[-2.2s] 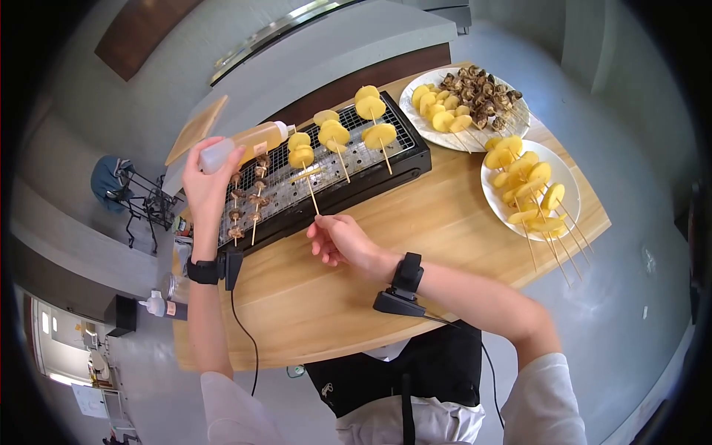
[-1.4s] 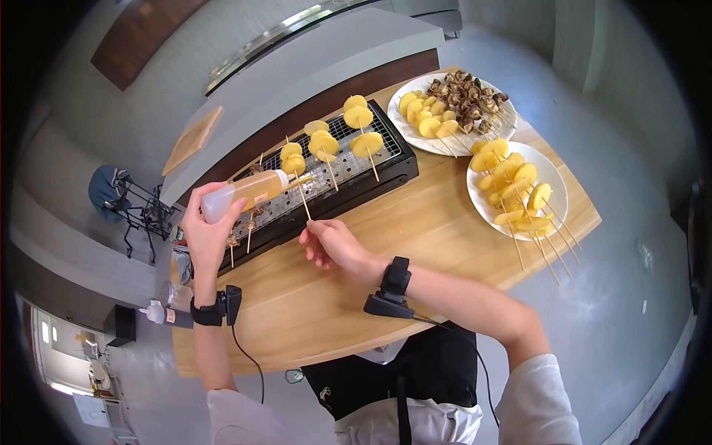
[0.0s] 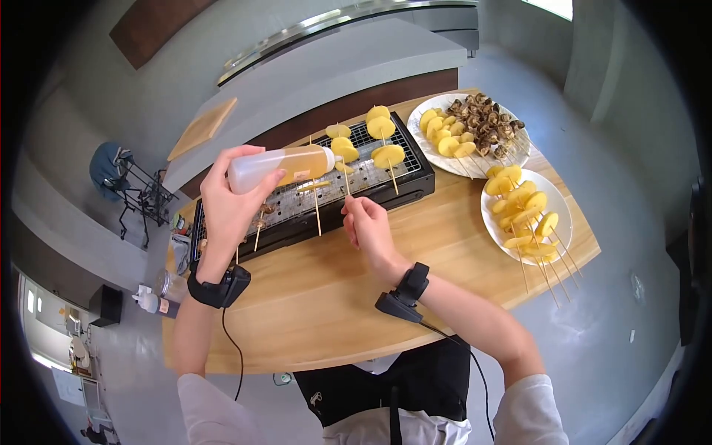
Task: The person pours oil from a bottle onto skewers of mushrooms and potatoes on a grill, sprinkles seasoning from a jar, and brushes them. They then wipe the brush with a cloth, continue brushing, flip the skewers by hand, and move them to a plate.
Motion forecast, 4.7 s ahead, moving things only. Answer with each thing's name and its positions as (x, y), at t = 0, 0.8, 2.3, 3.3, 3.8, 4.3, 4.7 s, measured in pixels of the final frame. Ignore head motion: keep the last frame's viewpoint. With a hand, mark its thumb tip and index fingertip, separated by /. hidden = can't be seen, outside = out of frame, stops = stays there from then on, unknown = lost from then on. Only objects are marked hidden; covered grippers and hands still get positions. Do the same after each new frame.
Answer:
squeeze bottle of yellow oil: (285, 167) (337, 98) (334, 147) (321, 124) (304, 125) (208, 194) (192, 281)
left hand: (281, 171)/(261, 153) (341, 92)/(319, 84) (334, 137)/(314, 125) (327, 120)/(307, 109) (299, 118)/(283, 112) (190, 211)/(215, 192) (191, 293)/(218, 271)
right hand: (351, 195)/(346, 213) (392, 183)/(390, 203) (402, 178)/(397, 192) (398, 179)/(395, 197) stops

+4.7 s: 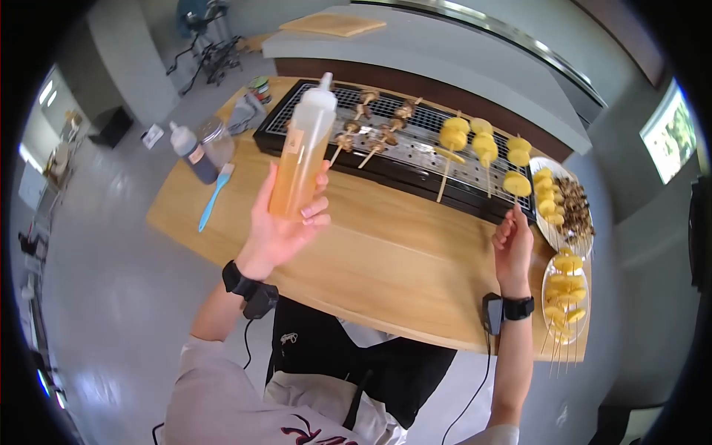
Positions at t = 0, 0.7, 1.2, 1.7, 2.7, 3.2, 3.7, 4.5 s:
squeeze bottle of yellow oil: (303, 154) (159, 177) (177, 145) (171, 139) stops
squeeze bottle of dark sauce: (195, 155) (195, 155) (195, 155) (193, 154) (224, 90) (278, 70) (292, 67) (305, 59)
left hand: (275, 163)/(327, 163) (170, 183)/(160, 170) (191, 166)/(183, 149) (211, 169)/(196, 157) (225, 91)/(226, 97) (266, 87)/(260, 65) (271, 77)/(284, 52) (282, 67)/(295, 43)
right hand: (520, 206)/(511, 216) (518, 205)/(509, 215) (520, 205)/(512, 216) (517, 205)/(506, 216) (347, 184)/(329, 219) (295, 136)/(276, 150) (287, 138)/(277, 144) (286, 141)/(276, 146)

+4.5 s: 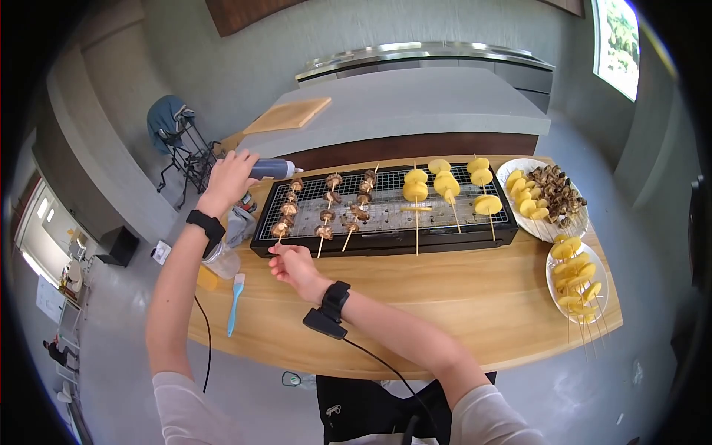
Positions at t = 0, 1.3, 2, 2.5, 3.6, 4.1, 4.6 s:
squeeze bottle of dark sauce: (268, 169) (259, 186) (284, 180) (300, 180) (312, 193) (332, 165) (320, 194)
left hand: (252, 182)/(255, 159) (243, 198)/(248, 174) (270, 196)/(271, 166) (286, 194)/(288, 166) (293, 210)/(298, 179) (319, 182)/(318, 153) (303, 214)/(303, 182)
right hand: (276, 246)/(270, 252) (275, 246)/(270, 253) (299, 259)/(296, 268) (320, 247)/(310, 254) (316, 250)/(307, 255) (348, 236)/(339, 248) (351, 233)/(339, 241)

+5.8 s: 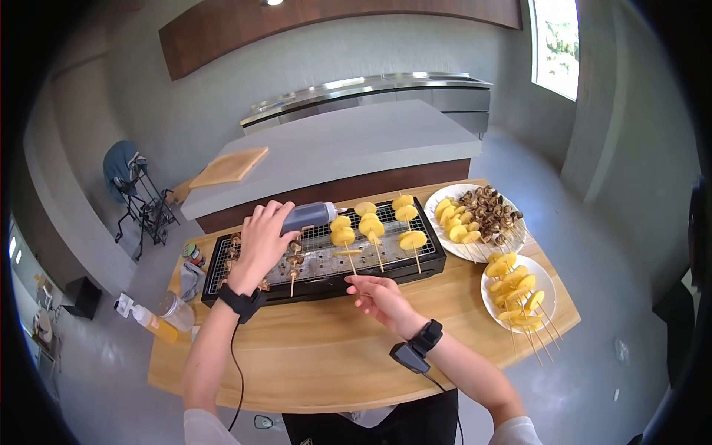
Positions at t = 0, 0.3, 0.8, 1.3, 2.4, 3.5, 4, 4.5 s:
squeeze bottle of dark sauce: (307, 217) (302, 252) (311, 212) (341, 201) (370, 187) (337, 194) (170, 325) (148, 348)
left hand: (295, 234)/(291, 206) (290, 272)/(285, 240) (300, 229)/(295, 200) (327, 215)/(328, 188) (356, 200)/(355, 174) (339, 214)/(322, 191) (181, 335)/(176, 320) (158, 348)/(147, 344)
right hand: (358, 278)/(349, 280) (353, 281)/(344, 284) (359, 272)/(358, 287) (387, 255)/(375, 271) (420, 255)/(402, 276) (413, 259)/(406, 272) (405, 263)/(401, 273) (407, 262)/(393, 277)

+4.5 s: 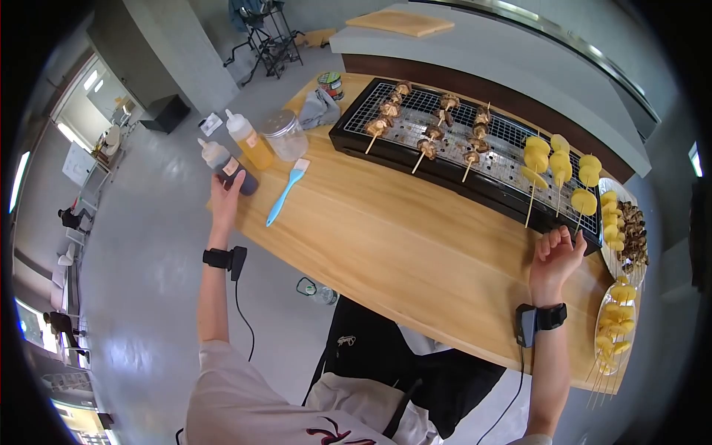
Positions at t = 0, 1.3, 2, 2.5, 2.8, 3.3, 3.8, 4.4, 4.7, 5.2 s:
squeeze bottle of dark sauce: (228, 168) (235, 153) stops
clear seasoning jar with metal lid: (285, 136) (295, 126) (327, 72) (355, 48) (363, 44) (374, 37) (372, 48) (374, 37) (377, 43) (370, 54)
left hand: (242, 172)/(228, 164) (310, 121)/(267, 116) (339, 75)/(309, 64) (352, 67)/(351, 27) (356, 62)/(372, 28) (357, 52)/(393, 27) (360, 66)/(388, 37) (355, 55)/(392, 30) (359, 60)/(389, 30) (345, 70)/(387, 43)

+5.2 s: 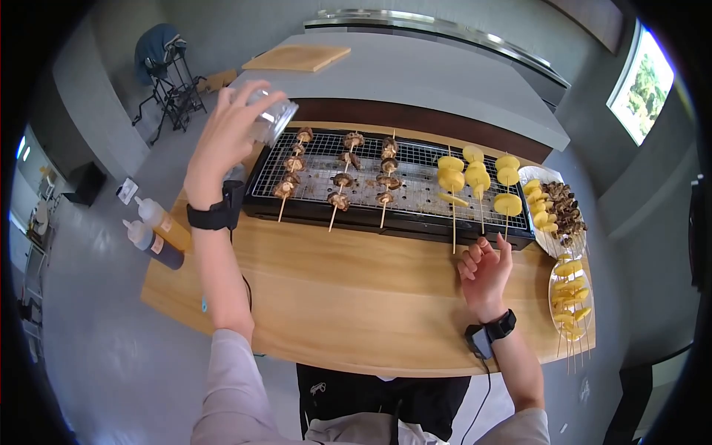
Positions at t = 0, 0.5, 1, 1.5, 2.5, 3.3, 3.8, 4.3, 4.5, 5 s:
clear seasoning jar with metal lid: (265, 113) (264, 128) (252, 145) (293, 109) (331, 104) (339, 104) (350, 105) (319, 138) (321, 144) (329, 153)
left hand: (242, 136)/(281, 98) (240, 155)/(276, 102) (229, 161)/(264, 122) (275, 127)/(304, 90) (339, 124)/(320, 83) (354, 105)/(326, 79) (367, 110)/(341, 83) (333, 135)/(315, 109) (332, 137)/(313, 117) (342, 151)/(322, 125)

